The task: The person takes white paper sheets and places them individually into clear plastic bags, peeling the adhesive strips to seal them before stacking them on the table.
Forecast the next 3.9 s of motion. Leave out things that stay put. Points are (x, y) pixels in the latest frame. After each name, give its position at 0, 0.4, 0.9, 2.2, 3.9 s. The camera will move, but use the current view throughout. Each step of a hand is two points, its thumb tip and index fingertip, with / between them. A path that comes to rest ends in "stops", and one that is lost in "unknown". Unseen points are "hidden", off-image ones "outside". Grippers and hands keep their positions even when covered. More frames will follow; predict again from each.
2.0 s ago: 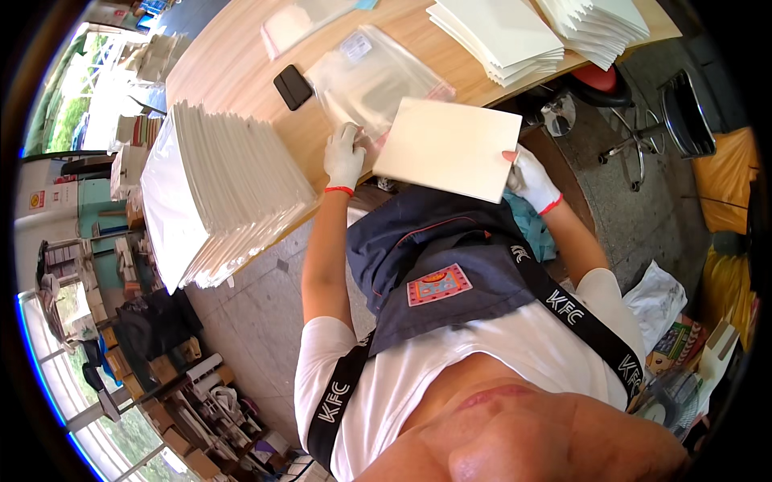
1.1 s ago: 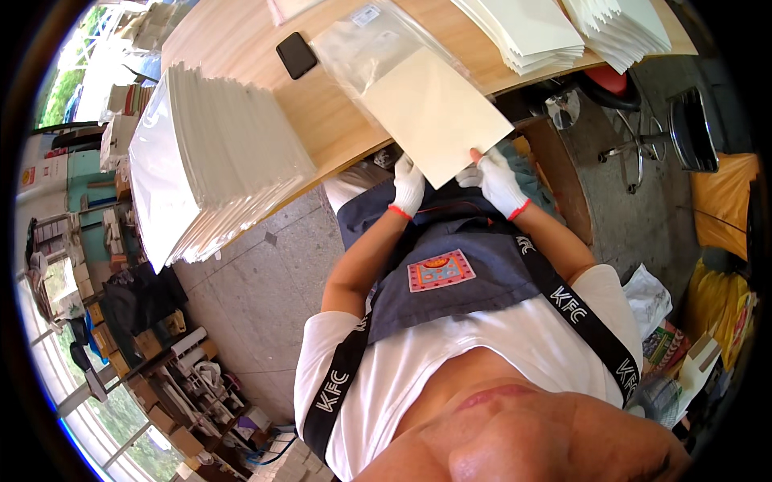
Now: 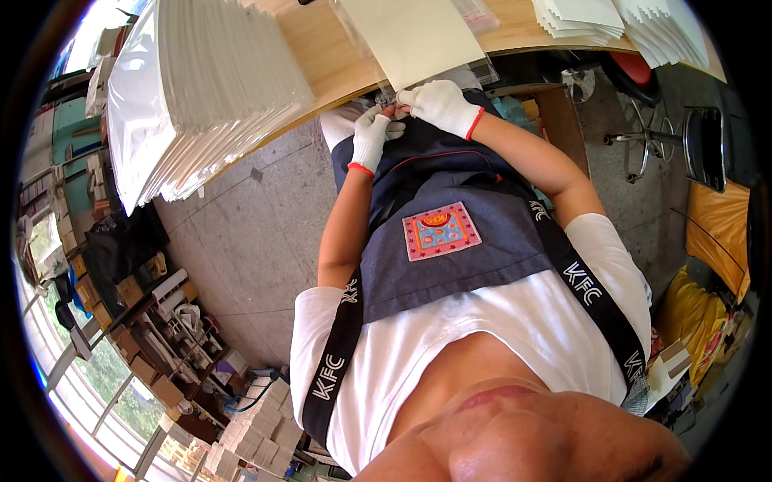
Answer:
white paper sheet: (413, 30) (406, 32) (408, 30) (110, 118) (128, 95)
clear plastic bag: (413, 33) (406, 34) (408, 30) (110, 118) (128, 95)
white paper sheet: (581, 10) (581, 10) (581, 10) (581, 10) (484, 66)
clear plastic bag: hidden hidden hidden (371, 3) outside
left hand: (389, 108)/(395, 111) (380, 113)/(387, 117) (392, 104)/(400, 93) (89, 225)/(80, 201) (365, 45)/(372, 33)
right hand: (407, 109)/(411, 103) (492, 70)/(488, 70) (504, 82)/(497, 60) (163, 66)/(186, 82) (524, 102)/(512, 91)

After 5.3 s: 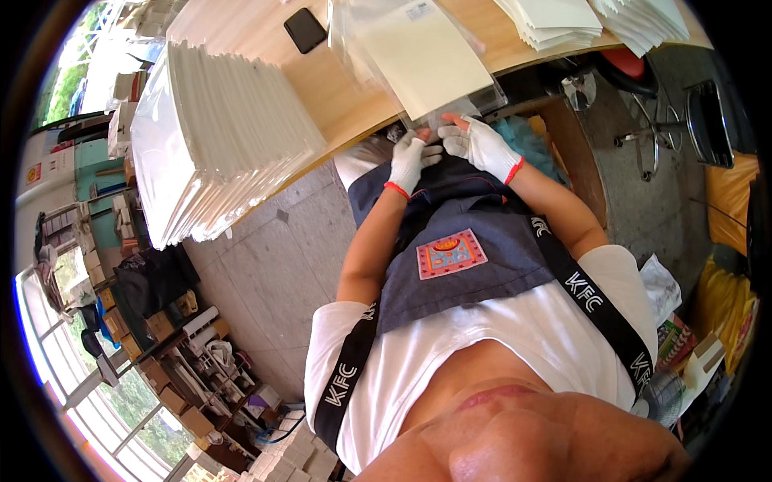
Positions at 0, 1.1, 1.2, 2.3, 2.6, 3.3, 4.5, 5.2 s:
white paper sheet: (422, 58) (426, 65) (425, 64) (180, 148) (158, 150) stops
clear plastic bag: (420, 58) (426, 65) (425, 64) (180, 149) (158, 150) stops
white paper sheet: (555, 11) (555, 11) (555, 11) (555, 11) (555, 11) outside (471, 88) (460, 89)
clear plastic bag: hidden hidden hidden (387, 41) (387, 41) (387, 41) (395, 25) (393, 38)
left hand: (422, 133)/(427, 133) (400, 139)/(409, 123) (405, 140)/(415, 124) (170, 250)/(158, 229) (161, 227)/(147, 211) (394, 99)/(384, 78) (381, 82)/(392, 69) (431, 112)/(435, 107)
right hand: (458, 115)/(445, 115) (527, 116)/(527, 105) (503, 98)/(498, 86) (302, 91)/(309, 107) (210, 124)/(221, 132) (557, 18)/(550, 15) (509, 122)/(504, 120) (499, 131)/(492, 126)

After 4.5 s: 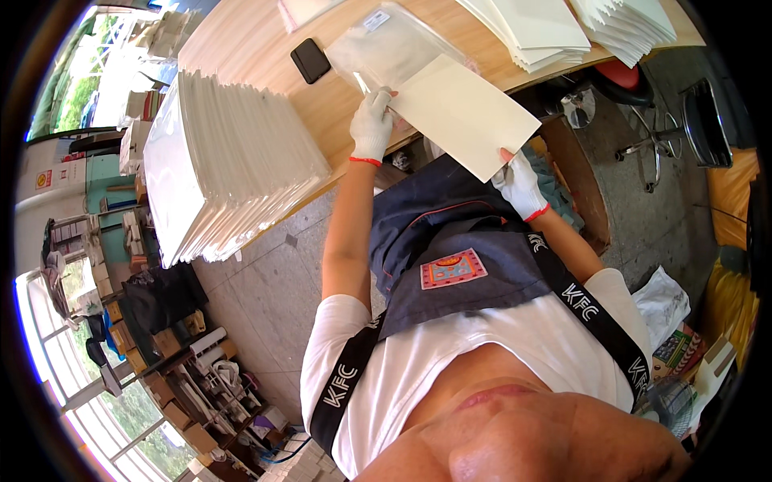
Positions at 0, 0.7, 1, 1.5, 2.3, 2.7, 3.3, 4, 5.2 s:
white paper sheet: (464, 116) (455, 117) (415, 86) (411, 93) (413, 98) (405, 101) (392, 97) (174, 186) (170, 180)
clear plastic bag: (392, 58) (392, 70) (413, 86) (411, 94) (413, 98) (405, 101) (392, 97) (174, 186) (170, 180)
white paper sheet: (537, 19) (537, 19) (537, 19) (537, 19) (537, 19) (537, 19) (537, 19) (537, 19) (480, 128)
clear plastic bag: hidden hidden hidden hidden hidden hidden hidden (376, 71) (399, 60)
left hand: (384, 111)/(393, 98) (431, 139)/(435, 134) (429, 164)/(434, 159) (403, 167)/(411, 166) (391, 167)/(396, 155) (392, 169)/(392, 167) (388, 148)/(379, 158) (199, 278)/(190, 265) (384, 116)/(388, 102)
right hand: (505, 146)/(501, 144) (496, 155)/(489, 151) (465, 136)/(451, 129) (416, 167)/(420, 159) (547, 153)/(548, 148) (468, 133)/(472, 125) (467, 125)/(466, 136) (276, 116)/(275, 131) (540, 115)/(523, 109)

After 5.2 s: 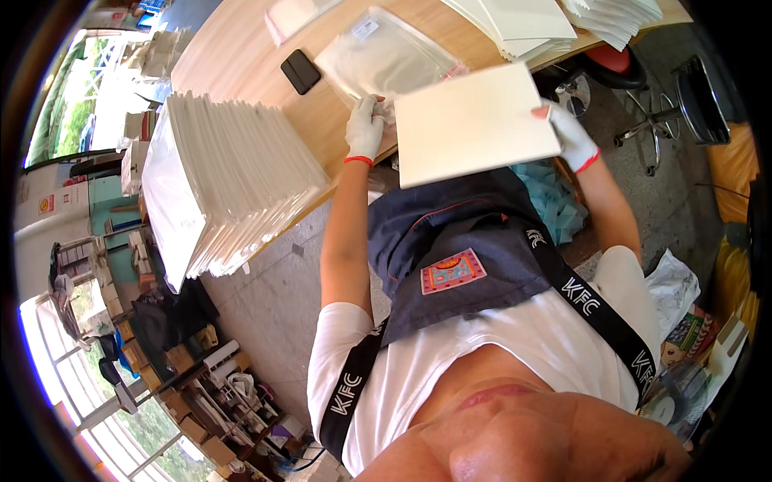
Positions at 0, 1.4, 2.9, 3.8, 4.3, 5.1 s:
white paper sheet: (474, 124) (445, 117) (441, 103) (414, 84) (414, 89) (408, 89)
clear plastic bag: (386, 63) (381, 70) (375, 62) (409, 86) (413, 93) (407, 89)
left hand: (379, 119)/(382, 105) (384, 135)/(384, 132) (407, 115)/(395, 106) (410, 155)/(417, 158) (403, 161)/(411, 163) (404, 157)/(408, 149)
right hand: (533, 107)/(516, 102) (493, 145)/(487, 141) (489, 136)/(484, 128) (435, 126)/(418, 118) (416, 163)/(419, 154) (497, 119)/(486, 102)

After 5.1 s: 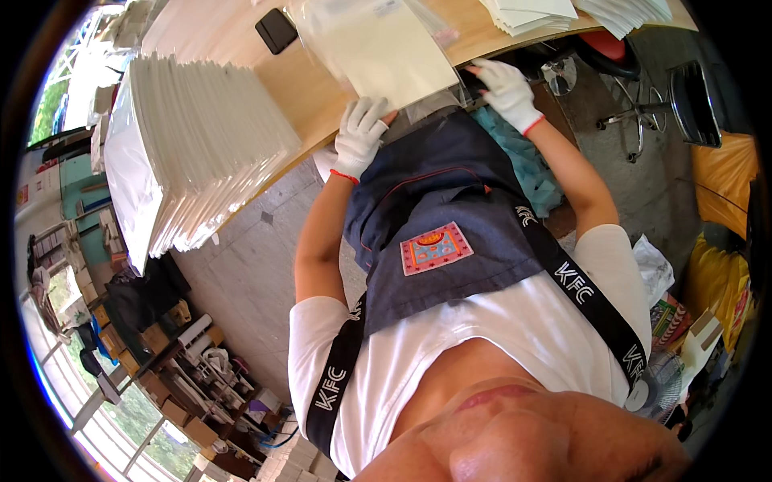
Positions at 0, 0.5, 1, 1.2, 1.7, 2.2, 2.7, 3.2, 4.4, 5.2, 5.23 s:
white paper sheet: (392, 51) (384, 71) (328, 66) (130, 148) (126, 165) stops
clear plastic bag: (392, 51) (384, 71) (328, 66) (130, 148) (126, 165) stops
white paper sheet: (533, 6) (533, 6) (533, 6) (533, 6) (533, 6) outside (455, 38) (439, 75) (404, 46) (400, 50) (399, 51)
clear plastic bag: hidden hidden (361, 27) (361, 27) (361, 27) (361, 27) (351, 11) (365, 16) (400, 45) (400, 52) (399, 53)
left hand: (383, 122)/(388, 113) (359, 130)/(358, 130) (307, 156)/(298, 153) (132, 274)/(118, 260) (209, 256)/(201, 241) (365, 98)/(358, 80) (351, 71)/(352, 61) (348, 72)/(352, 60) (401, 126)/(409, 120) (383, 127)/(390, 129) (383, 127)/(389, 130)
right hand: (485, 89)/(475, 70) (454, 79)/(453, 84) (413, 89)/(407, 102) (229, 99)/(238, 111) (368, 29)/(352, 32) (565, 3)/(562, 7) (530, 41)/(515, 37) (499, 97)/(491, 89) (430, 121)/(417, 113) (403, 135)/(403, 128) (423, 116)/(422, 111)

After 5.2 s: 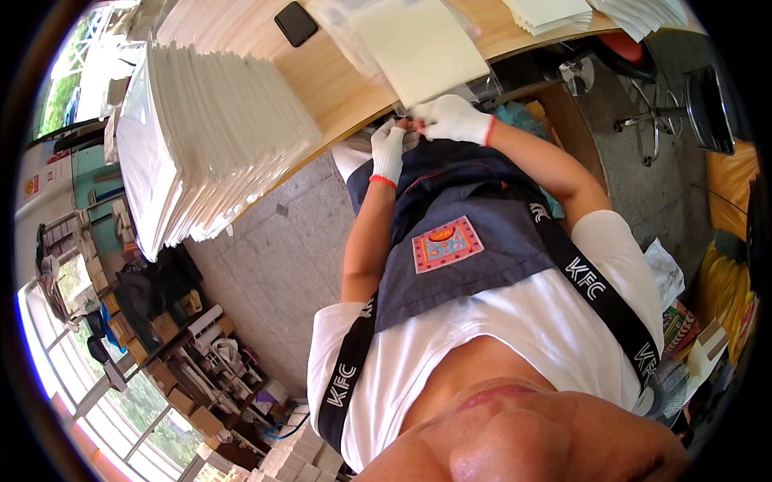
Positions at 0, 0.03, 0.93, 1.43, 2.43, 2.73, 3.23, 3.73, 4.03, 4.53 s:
white paper sheet: (419, 46) (417, 47) (408, 62) (402, 58) (140, 157) stops
clear plastic bag: (419, 48) (417, 49) (408, 62) (402, 58) (140, 157) stops
white paper sheet: (549, 11) (549, 11) (549, 11) (549, 11) (549, 11) outside outside (496, 85) (488, 74) (485, 67)
clear plastic bag: hidden hidden hidden hidden (391, 28) (391, 28) (382, 20) stops
left hand: (402, 123)/(409, 125) (402, 123)/(408, 126) (395, 126)/(394, 123) (389, 112)/(385, 115) (302, 206)/(292, 196) (379, 114)/(371, 96) (374, 67)/(371, 57) (374, 74)/(376, 59) (360, 69)/(363, 59) (378, 87)/(383, 69)
right hand: (423, 131)/(422, 124) (443, 113)/(441, 108) (475, 91)/(481, 91) (475, 78)/(480, 91) (505, 24)/(498, 25) (553, 12)/(546, 21) (551, 27)/(538, 21) (520, 103)/(509, 96) (513, 105)/(506, 97) (513, 106)/(507, 95)

